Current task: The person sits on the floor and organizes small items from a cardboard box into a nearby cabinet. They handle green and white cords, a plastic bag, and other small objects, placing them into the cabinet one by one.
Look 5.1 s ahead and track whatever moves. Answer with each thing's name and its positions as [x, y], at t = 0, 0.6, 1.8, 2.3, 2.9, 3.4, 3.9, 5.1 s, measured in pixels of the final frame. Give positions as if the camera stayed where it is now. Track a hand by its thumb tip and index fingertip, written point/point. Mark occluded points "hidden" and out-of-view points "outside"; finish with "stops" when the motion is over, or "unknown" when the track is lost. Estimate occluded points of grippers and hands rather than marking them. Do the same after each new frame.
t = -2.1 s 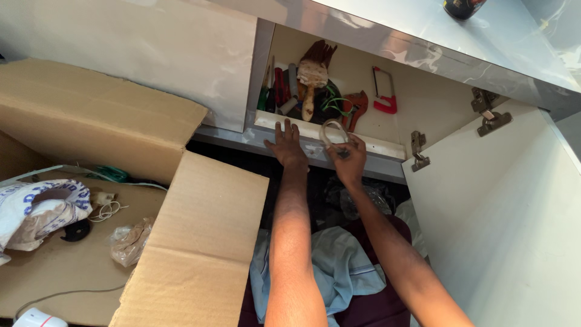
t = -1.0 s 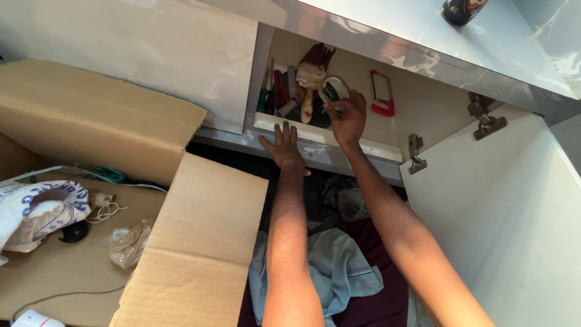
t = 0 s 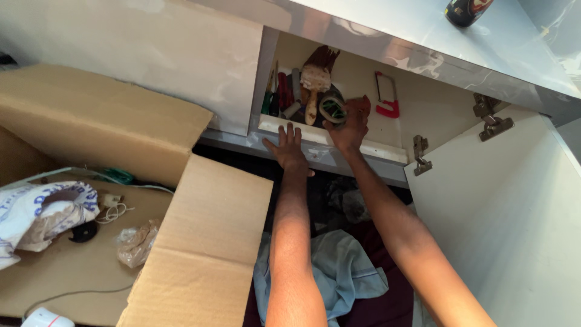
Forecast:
roll of tape: [333, 110] [331, 108] [321, 120] stops
white printed plastic bag: [45, 213] [45, 213] [45, 213] [45, 213] [45, 213] [30, 218] [127, 174] [109, 134]
left hand: [312, 177]/[298, 128] [313, 161]/[296, 126] [190, 119]/[183, 124] [127, 145]/[125, 148] [116, 162]/[117, 164] [86, 190]/[85, 192] [49, 154]/[38, 153] [22, 124]/[50, 140]
right hand: [325, 124]/[344, 106] [316, 121]/[328, 111] [191, 117]/[206, 123] [115, 147]/[135, 149] [108, 168]/[125, 166] [110, 174]/[129, 170] [98, 192]/[71, 156] [151, 115]/[149, 112]

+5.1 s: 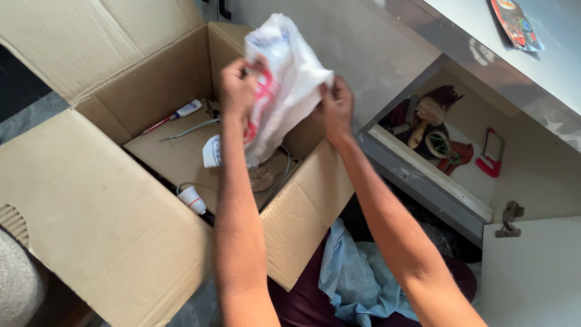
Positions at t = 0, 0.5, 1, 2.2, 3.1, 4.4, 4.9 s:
white printed plastic bag: [280, 86] [314, 96] [330, 87] [342, 106] [393, 9] outside outside
thin white cord: [247, 146] [247, 146] [247, 146] [247, 146] hidden hidden [264, 140]
left hand: [263, 57]/[263, 74] [300, 93]/[285, 75] [219, 73]/[214, 68] [251, 66]/[252, 67] [266, 68]/[262, 81] [253, 142]/[247, 136] [257, 157]/[250, 143]
right hand: [322, 85]/[318, 82] [360, 64]/[337, 59] [408, 83]/[389, 72] [440, 120]/[422, 102] [427, 15]/outside [266, 150]/[262, 142] [272, 155]/[266, 139]

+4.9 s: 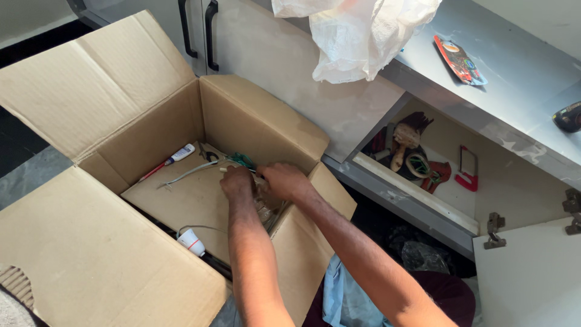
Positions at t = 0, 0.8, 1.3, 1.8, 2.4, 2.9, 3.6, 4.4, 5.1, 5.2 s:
thin white cord: [257, 176] [266, 164] [254, 141] [237, 131] [276, 153] [265, 138] [251, 149] [271, 155] [277, 150] [277, 149]
left hand: [252, 191]/[244, 178] [265, 147]/[262, 147] [237, 127]/[234, 129] [198, 127]/[191, 125] [278, 137]/[277, 146] [233, 114]/[240, 124] [230, 116]/[227, 115] [273, 133]/[274, 135] [273, 129]/[279, 127] [271, 128]/[276, 128]
right hand: [265, 190]/[259, 175] [269, 168]/[268, 146] [275, 154]/[278, 154] [311, 133]/[306, 137] [272, 154]/[272, 133] [283, 147]/[278, 152] [269, 156]/[271, 146] [288, 136]/[285, 136] [285, 139]/[281, 135] [290, 135]/[287, 133]

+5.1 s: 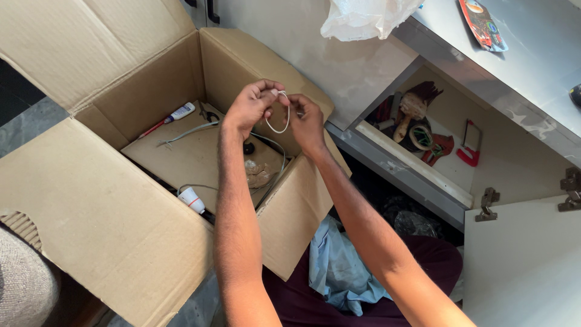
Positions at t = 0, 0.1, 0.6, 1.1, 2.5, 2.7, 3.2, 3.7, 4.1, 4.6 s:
thin white cord: [279, 113] [279, 112] [276, 113] [280, 107] [276, 109] [279, 111] [289, 113] [289, 109] [288, 103] [289, 102]
left hand: [276, 91]/[282, 90] [273, 91]/[279, 91] [277, 90]/[282, 89] [281, 90]/[284, 85] [282, 95]/[280, 87] [284, 100]/[285, 92] [291, 105]/[292, 89] [286, 89]/[280, 91] [291, 86]/[282, 79] [287, 89]/[279, 76]
right hand: [287, 103]/[283, 99] [293, 99]/[290, 97] [281, 108]/[278, 99] [286, 103]/[279, 103] [287, 101]/[287, 96] [298, 93]/[295, 94] [298, 92]/[299, 92] [303, 91]/[304, 90] [297, 91]/[296, 89] [298, 92]/[296, 91]

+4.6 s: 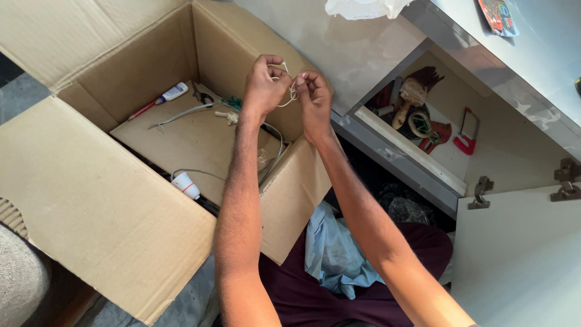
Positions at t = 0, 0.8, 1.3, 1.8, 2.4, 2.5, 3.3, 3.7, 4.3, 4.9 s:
thin white cord: [290, 89] [299, 89] [293, 87] [295, 89] [295, 89] [294, 90] [289, 92] [276, 75] [275, 76] [297, 92]
left hand: [288, 75]/[280, 61] [295, 76]/[298, 74] [293, 72]/[286, 63] [289, 72]/[282, 74] [292, 85]/[286, 83] [292, 86]/[286, 83] [290, 72]/[288, 76] [262, 56]/[260, 63] [253, 58]/[251, 64] [293, 71]/[291, 67]
right hand: [300, 79]/[298, 77] [308, 76]/[305, 72] [301, 78]/[295, 71] [302, 77]/[296, 76] [300, 81]/[298, 78] [298, 85]/[298, 79] [301, 86]/[302, 78] [313, 82]/[314, 77] [323, 80]/[320, 70] [305, 78]/[303, 76]

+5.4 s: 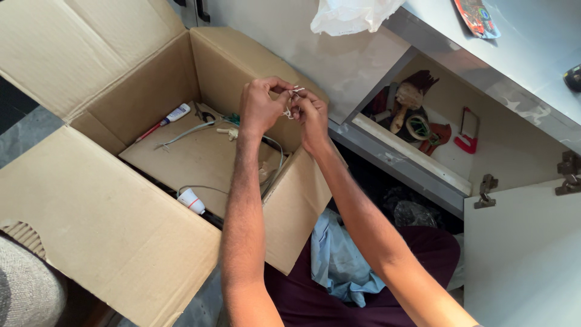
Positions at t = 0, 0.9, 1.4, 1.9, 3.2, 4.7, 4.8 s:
thin white cord: [291, 103] [285, 108] [290, 104] [278, 113] [289, 99] [301, 94] [302, 95]
left hand: [288, 90]/[290, 85] [283, 92]/[282, 92] [289, 104]/[284, 104] [281, 96]/[285, 93] [284, 92]/[284, 86] [288, 82]/[292, 89] [291, 85]/[292, 93]
right hand: [297, 96]/[292, 94] [294, 96]/[290, 93] [294, 96]/[289, 92] [292, 102]/[293, 95] [302, 99]/[302, 94] [314, 97]/[314, 91] [315, 97]/[315, 92]

